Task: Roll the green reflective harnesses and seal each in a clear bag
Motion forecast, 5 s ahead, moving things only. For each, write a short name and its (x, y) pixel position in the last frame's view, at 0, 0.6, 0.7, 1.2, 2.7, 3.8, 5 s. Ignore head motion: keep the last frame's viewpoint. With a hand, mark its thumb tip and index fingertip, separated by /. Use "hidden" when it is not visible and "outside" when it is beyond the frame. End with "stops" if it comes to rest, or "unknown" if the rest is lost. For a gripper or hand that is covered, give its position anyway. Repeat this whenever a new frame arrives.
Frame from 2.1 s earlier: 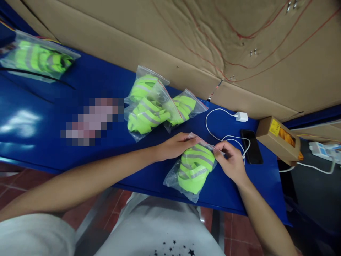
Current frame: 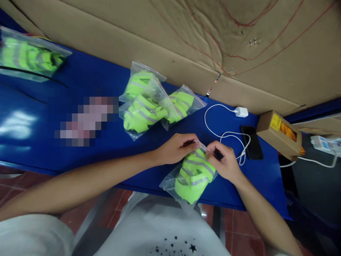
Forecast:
clear zip bag with rolled green reflective harness: (192, 176) (192, 179) (192, 180) (193, 179) (193, 182) (192, 173) (210, 125)
left hand: (202, 146)/(199, 150) (202, 149)/(202, 152) (202, 148)/(200, 153) (203, 148)/(201, 151) (203, 153)/(201, 152) (199, 142)/(198, 143) (152, 86)/(145, 79)
right hand: (207, 153)/(208, 156) (205, 153)/(207, 156) (204, 154)/(206, 156) (205, 154)/(206, 154) (204, 155)/(204, 155) (206, 150)/(205, 149) (217, 142)/(219, 131)

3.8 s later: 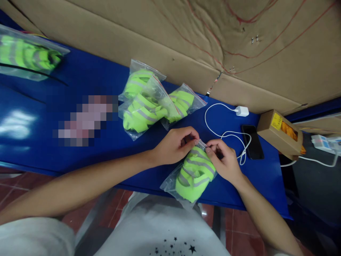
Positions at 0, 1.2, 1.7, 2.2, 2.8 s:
clear zip bag with rolled green reflective harness: (193, 174) (211, 125) (210, 128) stops
left hand: (200, 142)/(199, 143) (152, 86)/(145, 78) (154, 89)/(148, 81) (156, 92)/(151, 82) (155, 92)/(151, 83)
right hand: (207, 150)/(206, 149) (218, 141)/(220, 130) (215, 141)/(219, 128) stops

